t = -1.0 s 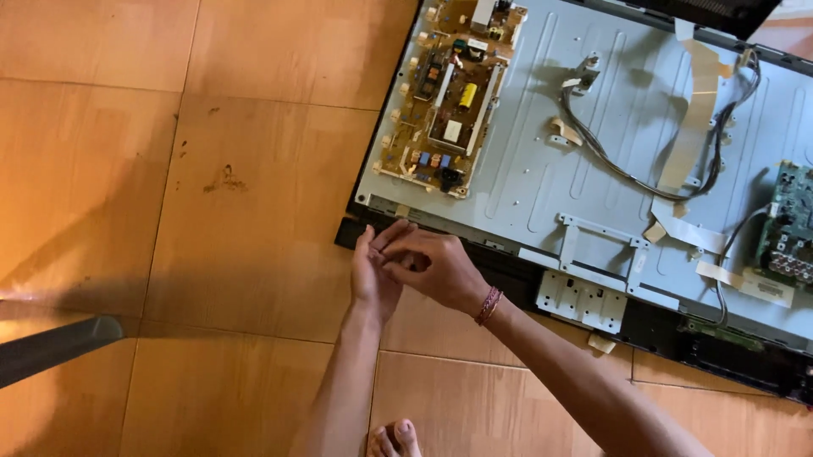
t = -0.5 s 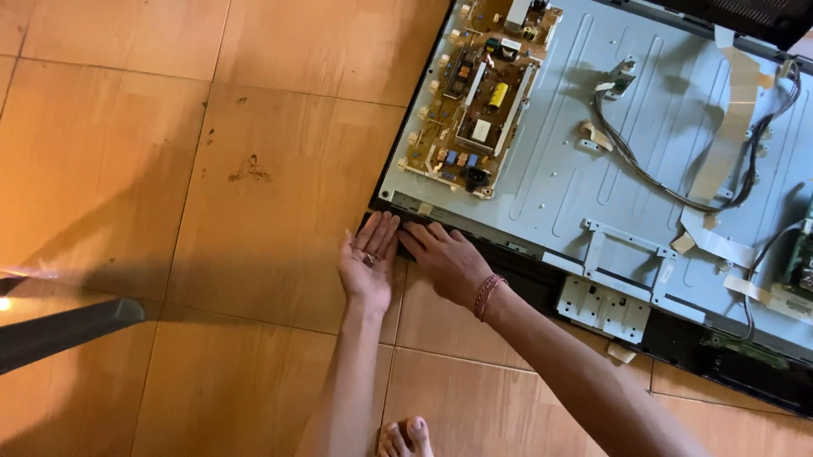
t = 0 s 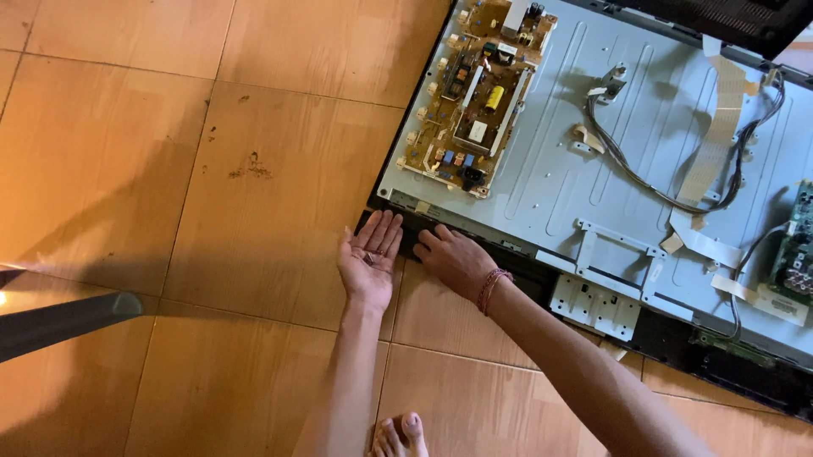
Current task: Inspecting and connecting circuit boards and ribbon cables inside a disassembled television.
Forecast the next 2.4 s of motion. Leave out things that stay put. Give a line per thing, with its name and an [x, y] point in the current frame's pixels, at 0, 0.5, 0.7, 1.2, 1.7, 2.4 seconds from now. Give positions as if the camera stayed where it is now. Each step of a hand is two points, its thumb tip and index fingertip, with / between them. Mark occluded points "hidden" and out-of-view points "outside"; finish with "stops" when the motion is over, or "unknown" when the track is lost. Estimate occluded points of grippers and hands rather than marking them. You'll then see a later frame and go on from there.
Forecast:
bunch of small dark screws: [368, 259] [377, 262] [389, 254] [373, 266] [377, 267] [406, 273]
left hand: [343, 227]/[375, 212] [354, 226]/[385, 213] [368, 217]/[400, 206] [345, 237]/[372, 227] [354, 235]/[380, 227] [387, 241]/[420, 232]
right hand: [434, 259]/[423, 249] [432, 246]/[430, 240] [403, 254]/[399, 240] [431, 261]/[410, 249] [461, 270]/[448, 263] [462, 263]/[459, 268]

